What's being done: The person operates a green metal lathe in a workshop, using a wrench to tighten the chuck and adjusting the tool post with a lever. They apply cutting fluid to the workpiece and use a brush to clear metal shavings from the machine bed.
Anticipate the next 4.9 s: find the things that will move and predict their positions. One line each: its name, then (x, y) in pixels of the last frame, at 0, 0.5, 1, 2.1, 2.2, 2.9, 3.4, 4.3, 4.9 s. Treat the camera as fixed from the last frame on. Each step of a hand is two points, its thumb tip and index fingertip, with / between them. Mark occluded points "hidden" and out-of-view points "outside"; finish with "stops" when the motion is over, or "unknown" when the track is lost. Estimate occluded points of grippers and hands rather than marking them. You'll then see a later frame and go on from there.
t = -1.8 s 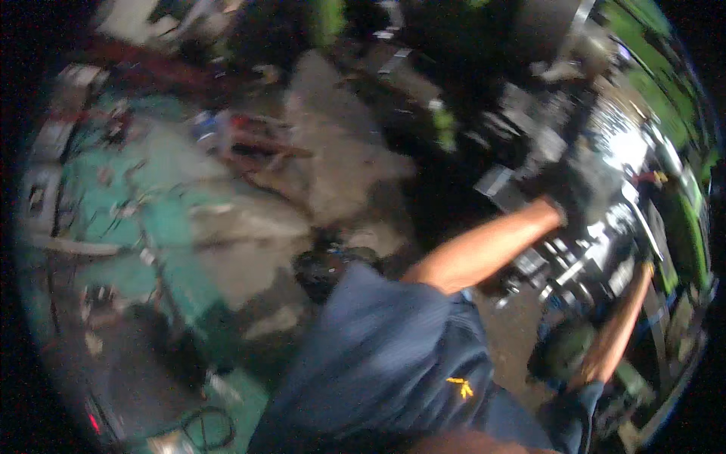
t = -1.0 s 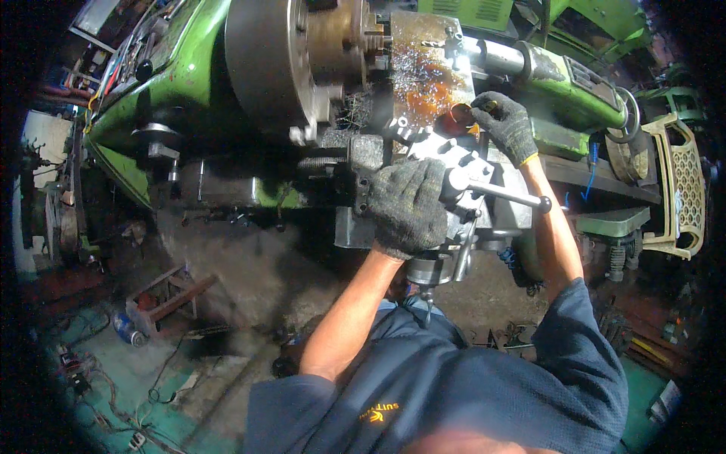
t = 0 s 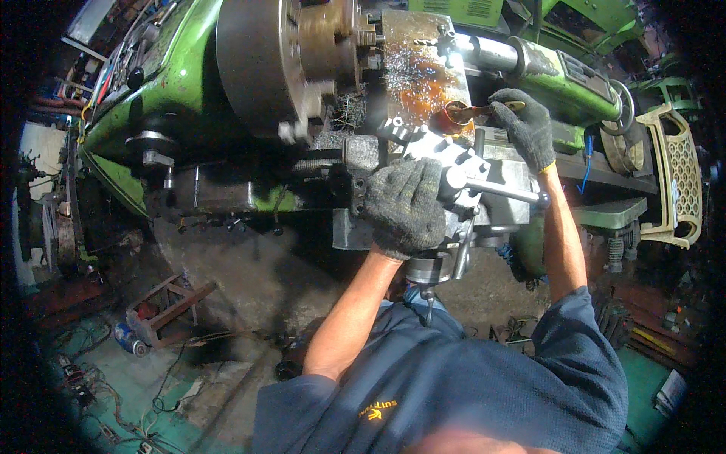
left hand: (431, 199)/(434, 163) (433, 201)/(435, 163) (434, 203)/(435, 165) (287, 231)/(283, 231) (287, 231)/(283, 231) (289, 234)/(287, 236) (296, 235)/(294, 236) (292, 240)/(291, 245) (292, 237)/(292, 242)
right hand: (495, 105)/(495, 100) (501, 103)/(500, 101) (491, 113)/(494, 109) (503, 162)/(504, 153) stops

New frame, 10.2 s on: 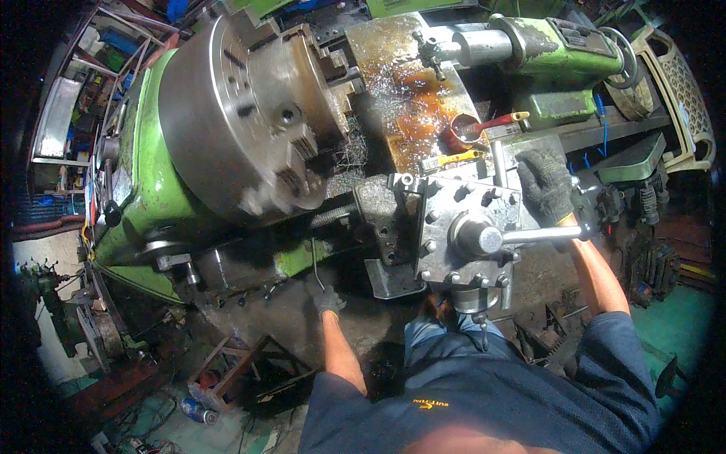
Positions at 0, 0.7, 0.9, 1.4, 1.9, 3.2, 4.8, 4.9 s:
left hand: (329, 285)/(328, 288) (330, 286)/(322, 283) (329, 286)/(324, 282) (329, 283)/(331, 286) (329, 284)/(330, 289) (327, 282)/(328, 286) (372, 346)/(367, 340) (375, 352)/(370, 343)

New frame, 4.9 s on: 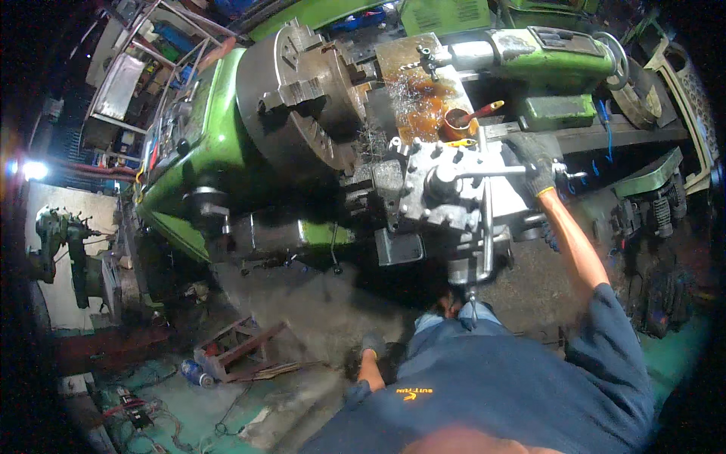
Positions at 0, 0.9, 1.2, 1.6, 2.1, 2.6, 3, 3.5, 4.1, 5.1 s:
grey work glove with yellow cuff: hidden (498, 327) (304, 262) (169, 184) (164, 158) stops
left hand: (383, 341)/(380, 333) (463, 264)/(454, 286) (237, 222)/(244, 246) (127, 141)/(127, 144) (178, 63)/(174, 64) (303, 16)/(298, 20) (299, 20)/(298, 18) (304, 14)/(301, 6) (183, 171)/(183, 168) (293, 21)/(292, 22)
right hand: (509, 151)/(509, 141) (477, 349)/(474, 305) (524, 357)/(520, 349) (485, 380)/(482, 379) (460, 386)/(451, 379) (458, 396)/(445, 390) (446, 414)/(428, 409) (478, 392)/(473, 387) (499, 375)/(491, 370) (455, 417)/(438, 416)

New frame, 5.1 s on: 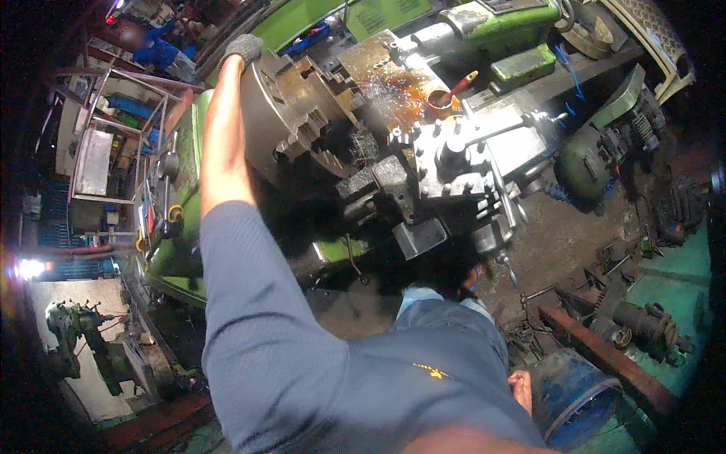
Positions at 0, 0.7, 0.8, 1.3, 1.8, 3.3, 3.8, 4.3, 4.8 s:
left hand: (267, 45)/(265, 47) (360, 201)/(354, 193) (361, 218)/(355, 211) (346, 221)/(341, 217) (350, 230)/(344, 226) (297, 183)/(292, 180) (321, 192)/(315, 194) (295, 155)/(261, 171) (300, 116)/(236, 122)
right hand: (522, 380)/(504, 387) (534, 348)/(525, 350) (540, 342)/(528, 349) (545, 328)/(535, 335) (546, 325)/(533, 330) (535, 334)/(528, 334) (537, 341)/(527, 347) (545, 326)/(537, 332) (576, 323)/(563, 331)

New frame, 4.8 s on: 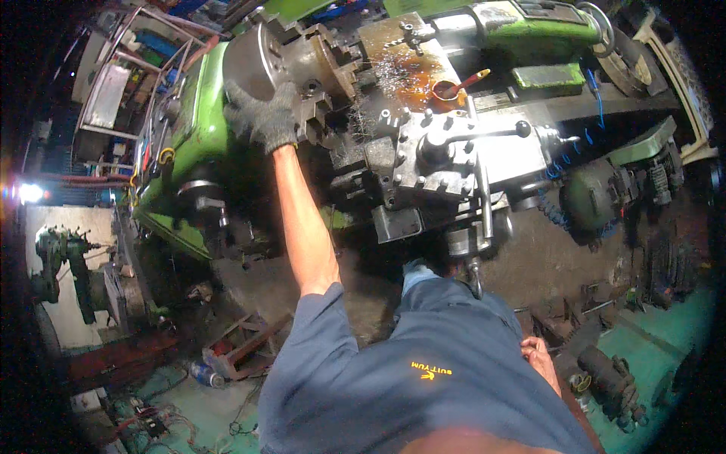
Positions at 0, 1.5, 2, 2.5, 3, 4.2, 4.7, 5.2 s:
grey work glove with yellow cuff: (163, 143) (163, 143) (163, 143) (115, 167) (309, 213) (348, 228) (375, 219) (384, 220)
left hand: (292, 83)/(227, 82) (178, 139)/(170, 133) (165, 143)/(169, 130) (115, 150)/(120, 142) (310, 198)/(315, 202) (340, 216)/(348, 224) (370, 238)/(370, 245) (394, 244)/(392, 245)
right hand: (532, 354)/(518, 356) (475, 301)/(477, 278) (404, 278)/(410, 257) (330, 254)/(333, 233) (322, 226)/(327, 219) (358, 233)/(361, 231) (383, 231)/(377, 226) (382, 226)/(380, 214)

